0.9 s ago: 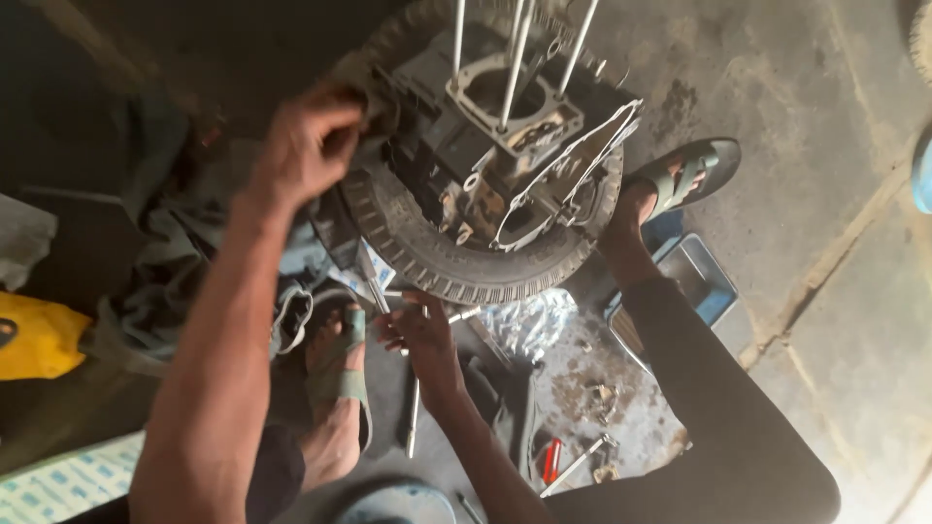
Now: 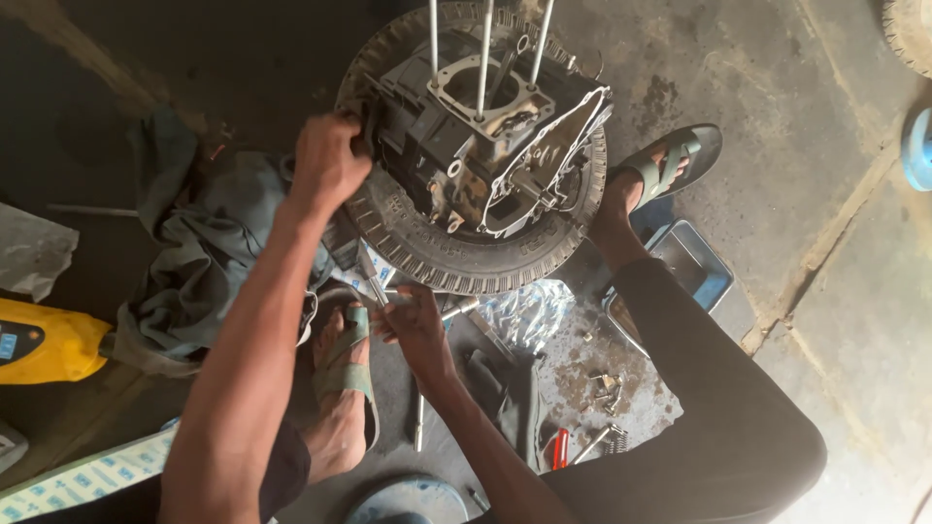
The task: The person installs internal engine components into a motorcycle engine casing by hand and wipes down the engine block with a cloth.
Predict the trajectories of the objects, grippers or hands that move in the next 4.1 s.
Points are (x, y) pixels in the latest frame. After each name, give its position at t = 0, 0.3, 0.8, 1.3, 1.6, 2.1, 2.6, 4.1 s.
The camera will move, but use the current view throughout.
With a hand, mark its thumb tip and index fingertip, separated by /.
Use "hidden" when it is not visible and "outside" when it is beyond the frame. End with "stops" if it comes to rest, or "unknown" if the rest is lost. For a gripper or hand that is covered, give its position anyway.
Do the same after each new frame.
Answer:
small dark cleaning rag: (361, 131) (366, 101) (373, 114) (360, 101) (347, 106) (372, 102) (323, 126) (364, 88)
thin silver metal tool: (376, 285) (375, 278) (376, 275) (375, 269) (375, 270) (373, 280) (374, 287) (401, 276)
left hand: (363, 145)/(363, 138) (372, 151)/(364, 142) (372, 139)/(359, 137) (350, 128)/(359, 116) (330, 134)/(335, 125) (372, 129)/(374, 116) (315, 145)/(304, 167) (361, 113)/(362, 116)
right hand: (390, 309)/(398, 292) (383, 307)/(392, 289) (377, 301)/(384, 283) (370, 299)/(377, 277) (373, 302)/(381, 278) (371, 303)/(380, 286) (374, 305)/(386, 284) (388, 285)/(402, 269)

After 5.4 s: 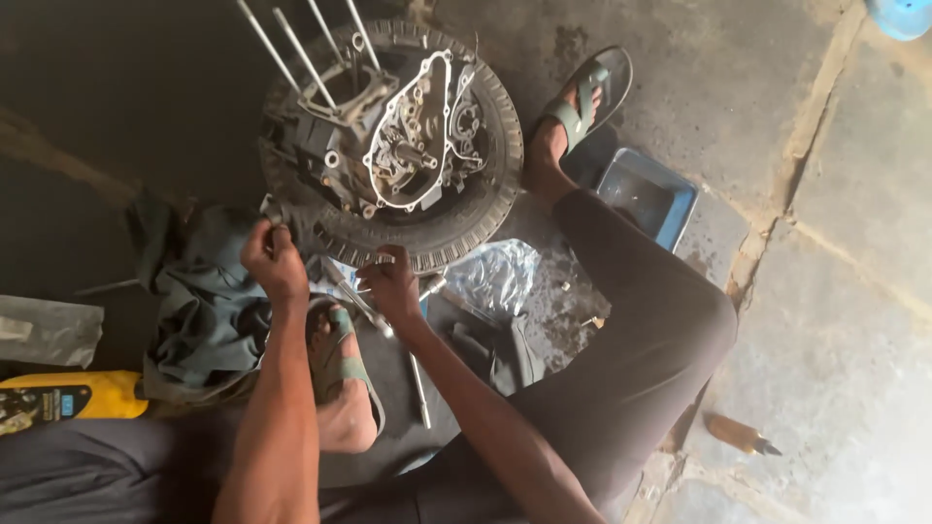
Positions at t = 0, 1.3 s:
small dark cleaning rag: (288, 221) (318, 231)
left hand: (280, 226)/(283, 227) (327, 246)/(329, 246)

